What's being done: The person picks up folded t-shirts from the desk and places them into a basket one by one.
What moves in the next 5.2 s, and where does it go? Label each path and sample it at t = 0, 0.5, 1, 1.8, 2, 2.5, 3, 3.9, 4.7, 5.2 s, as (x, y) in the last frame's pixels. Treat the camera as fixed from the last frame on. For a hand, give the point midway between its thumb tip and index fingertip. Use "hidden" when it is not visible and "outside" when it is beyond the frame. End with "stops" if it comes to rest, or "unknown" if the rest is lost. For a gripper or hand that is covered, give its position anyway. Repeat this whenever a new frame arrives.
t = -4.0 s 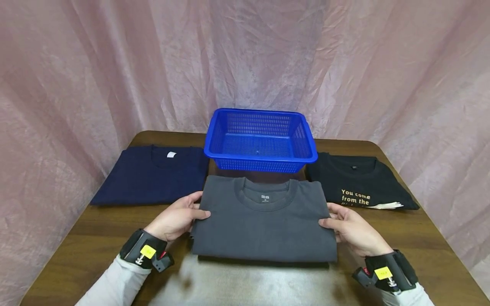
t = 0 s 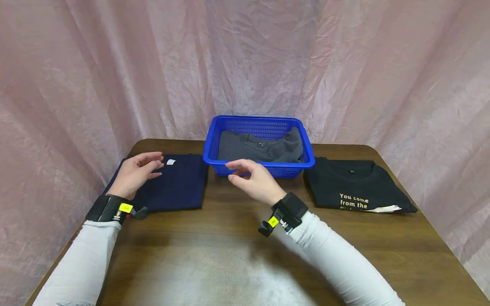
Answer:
folded navy t-shirt: (161, 183) (161, 183) (158, 184) (160, 195) (160, 197) (160, 207) (160, 214) (160, 223) stops
left hand: (160, 156) (119, 172) (123, 182) (123, 192) (123, 195) (123, 202) (123, 209) (122, 217) (119, 210) (119, 212)
right hand: (226, 172) (198, 190) (192, 202) (195, 217) (196, 221) (198, 233) (199, 243) (201, 249) (198, 225) (200, 219)

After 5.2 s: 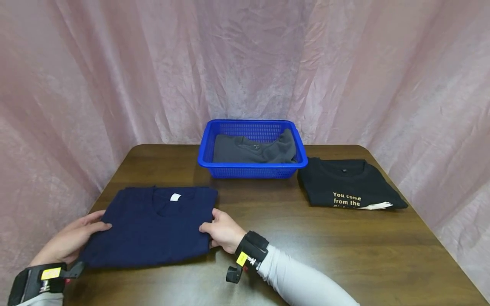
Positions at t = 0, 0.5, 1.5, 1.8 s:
folded navy t-shirt: (155, 227) (150, 218) (210, 187) (231, 176)
right hand: (195, 221) (198, 210) (259, 179) (275, 172)

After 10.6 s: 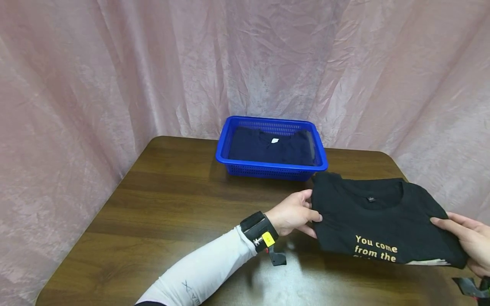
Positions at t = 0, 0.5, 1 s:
folded black printed t-shirt: (379, 221) (359, 211) (337, 201)
left hand: (322, 209) (304, 199) (283, 189)

